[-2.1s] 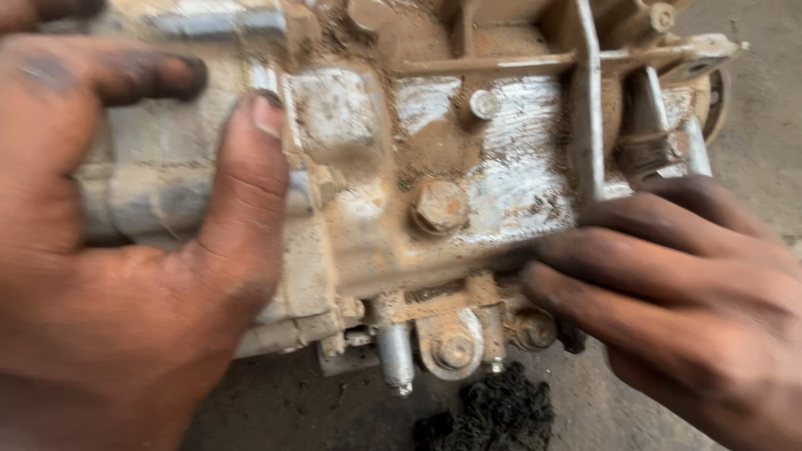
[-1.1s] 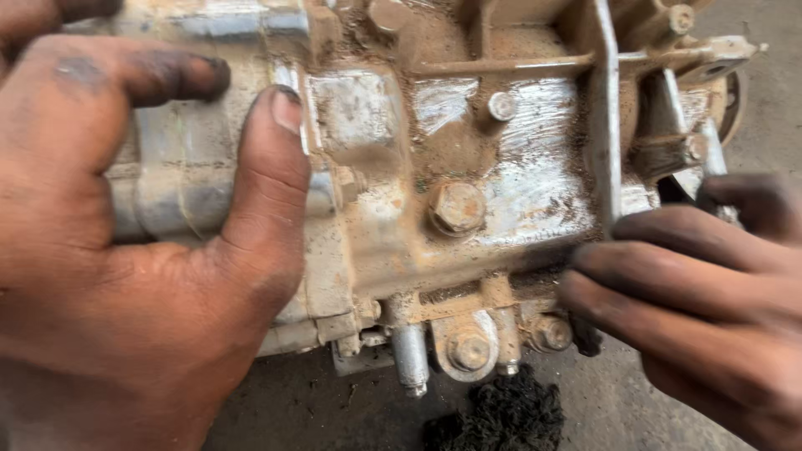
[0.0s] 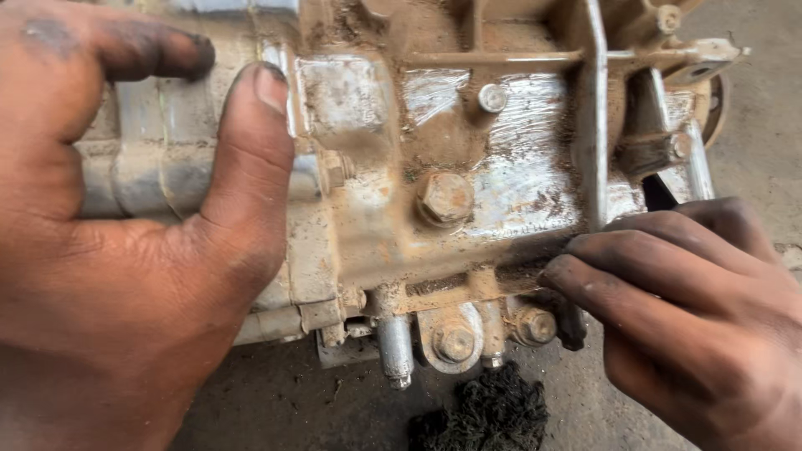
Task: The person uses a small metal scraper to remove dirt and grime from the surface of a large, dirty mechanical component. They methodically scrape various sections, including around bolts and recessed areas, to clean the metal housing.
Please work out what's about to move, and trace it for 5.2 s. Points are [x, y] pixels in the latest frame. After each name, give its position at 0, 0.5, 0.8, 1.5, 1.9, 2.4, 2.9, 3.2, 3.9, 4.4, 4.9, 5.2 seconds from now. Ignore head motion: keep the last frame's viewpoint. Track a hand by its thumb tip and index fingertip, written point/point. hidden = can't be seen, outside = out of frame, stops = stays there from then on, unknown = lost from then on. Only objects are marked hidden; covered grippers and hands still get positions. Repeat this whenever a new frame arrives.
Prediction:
small flat metal scraper: hidden hidden hidden hidden [663, 330] [655, 329] [658, 331] [654, 325] [645, 313] hidden hidden hidden
right hand: [620, 320]/[573, 277] [622, 322]/[573, 273] [632, 327]/[579, 276] [586, 328]/[573, 299] [608, 340]/[576, 301] [575, 334]/[564, 297] [595, 340]/[564, 292] [586, 341]/[556, 292] [597, 317]/[546, 292] [590, 319]/[540, 287] [607, 326]/[553, 287] [607, 312]/[552, 273]

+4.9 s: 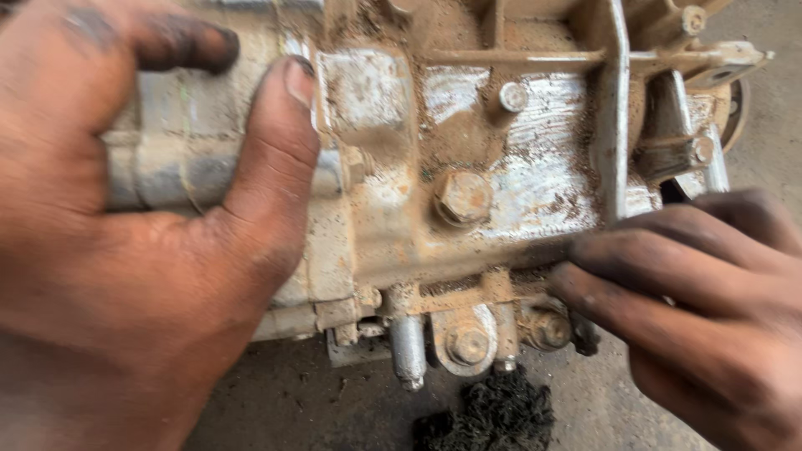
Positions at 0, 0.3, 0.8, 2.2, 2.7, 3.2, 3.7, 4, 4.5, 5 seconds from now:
small flat metal scraper: hidden hidden [581, 307] [571, 316] [620, 322] [676, 330] [573, 319] hidden hidden hidden
left hand: [251, 140]/[214, 118] [251, 138]/[211, 114] [255, 135]/[214, 110] [257, 135]/[213, 108] [259, 135]/[216, 108] [261, 134]/[221, 104] [257, 135]/[213, 108] stops
right hand: [622, 325]/[570, 283] [622, 310]/[569, 269] [614, 332]/[596, 292] [593, 332]/[588, 301] [646, 354]/[593, 296] [656, 352]/[591, 291] [621, 328]/[590, 286] [609, 339]/[590, 306] [609, 346]/[589, 304] [598, 345]/[578, 302]

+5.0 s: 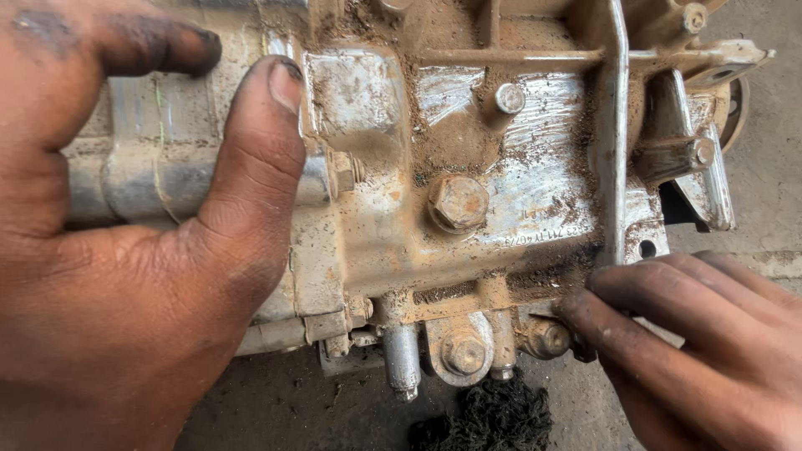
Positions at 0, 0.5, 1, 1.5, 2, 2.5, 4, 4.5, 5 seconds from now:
small flat metal scraper: hidden [649, 315] [635, 307] [623, 301] [612, 294] [584, 343] hidden hidden hidden
left hand: [242, 141]/[190, 109] [240, 139]/[188, 108] [238, 143]/[185, 111] [237, 140]/[178, 104] [240, 136]/[180, 99] [246, 135]/[184, 97] [262, 95]/[195, 65] [237, 127]/[191, 103] [234, 131]/[187, 105]
right hand: [596, 345]/[576, 302] [592, 332]/[565, 301] [578, 327]/[551, 303] [519, 343]/[503, 327] [638, 289]/[624, 274] [591, 348]/[585, 321] [641, 318]/[617, 276] [645, 299]/[605, 266] [626, 295]/[582, 257]

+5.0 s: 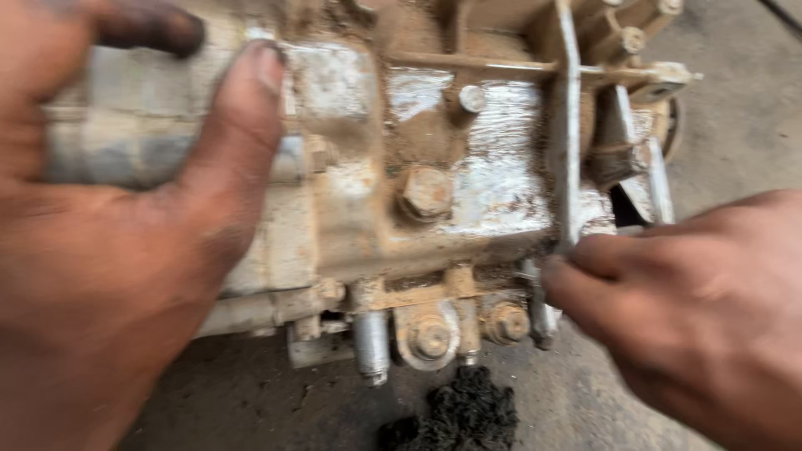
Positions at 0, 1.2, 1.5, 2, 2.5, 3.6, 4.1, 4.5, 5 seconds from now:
small flat metal scraper: hidden [560, 280] [549, 283] [557, 291] [552, 287] [570, 320] [684, 288] [670, 277] [628, 304]
left hand: [236, 129]/[192, 105] [253, 110]/[190, 74] [239, 88]/[178, 51] [250, 101]/[191, 66] [255, 102]/[200, 68] [245, 127]/[186, 77] [251, 122]/[198, 71] [256, 115]/[194, 88] [244, 112]/[183, 84]
right hand: [577, 289]/[541, 258] [592, 326]/[588, 301] [583, 335]/[583, 298] [579, 330]/[584, 309] [560, 319]/[561, 289] [582, 331]/[569, 347] [692, 300]/[685, 283] [657, 294]/[671, 293] [610, 305]/[629, 311]

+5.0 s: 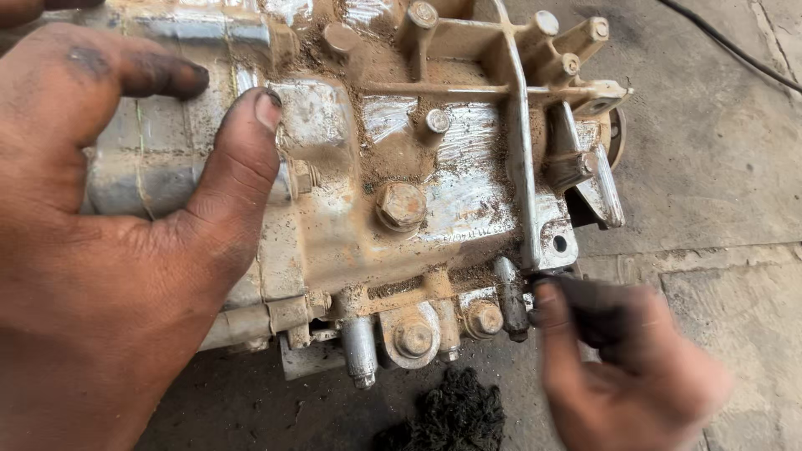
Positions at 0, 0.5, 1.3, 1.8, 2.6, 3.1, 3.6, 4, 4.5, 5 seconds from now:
small flat metal scraper: [579, 288] [550, 287] [599, 262] [561, 266] [583, 275] [585, 299] [605, 272] [597, 272] [597, 254] [589, 251]
left hand: [230, 153]/[177, 135] [250, 144]/[195, 113] [235, 141]/[178, 110] [245, 141]/[184, 117] [249, 118]/[185, 90] [245, 107]/[164, 64] [252, 133]/[184, 109] [245, 125]/[174, 96] [263, 112]/[187, 93] [257, 112]/[177, 86]
right hand: [564, 291]/[581, 294] [552, 287]/[563, 291] [608, 290]/[612, 272] [588, 284]/[576, 269] [596, 294]/[602, 271] [604, 320]/[602, 292] [623, 295]/[617, 272] [608, 297]/[616, 274] [609, 277]/[608, 256] [600, 280]/[601, 258]

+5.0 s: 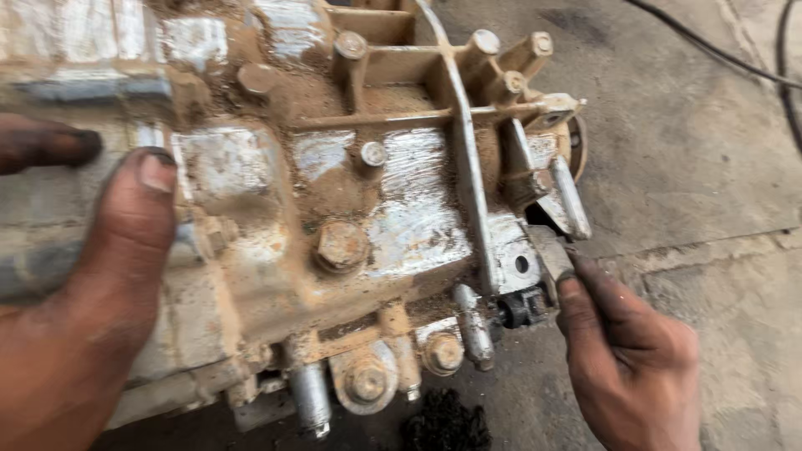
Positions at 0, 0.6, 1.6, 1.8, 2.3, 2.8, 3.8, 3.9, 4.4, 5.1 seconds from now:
small flat metal scraper: [561, 267] [556, 271] [607, 211] [579, 226] [539, 220] [550, 214] [554, 212] [543, 218] [588, 186] [545, 235]
left hand: [179, 171]/[100, 148] [167, 192]/[88, 156] [177, 189]/[100, 162] [160, 182]/[88, 151] [162, 189]/[92, 158] [163, 178]/[86, 155] [166, 185]/[84, 166] [170, 189]/[91, 162] [155, 177]/[77, 162] [171, 210]/[95, 201]
right hand: [574, 297]/[575, 273] [571, 299]/[582, 274] [621, 233]/[615, 213] [590, 241]/[575, 208] [557, 225]/[553, 217] [570, 218]/[557, 222] [566, 209]/[561, 204] [566, 232]/[565, 226] [590, 213]/[581, 213] [554, 240]/[556, 273]

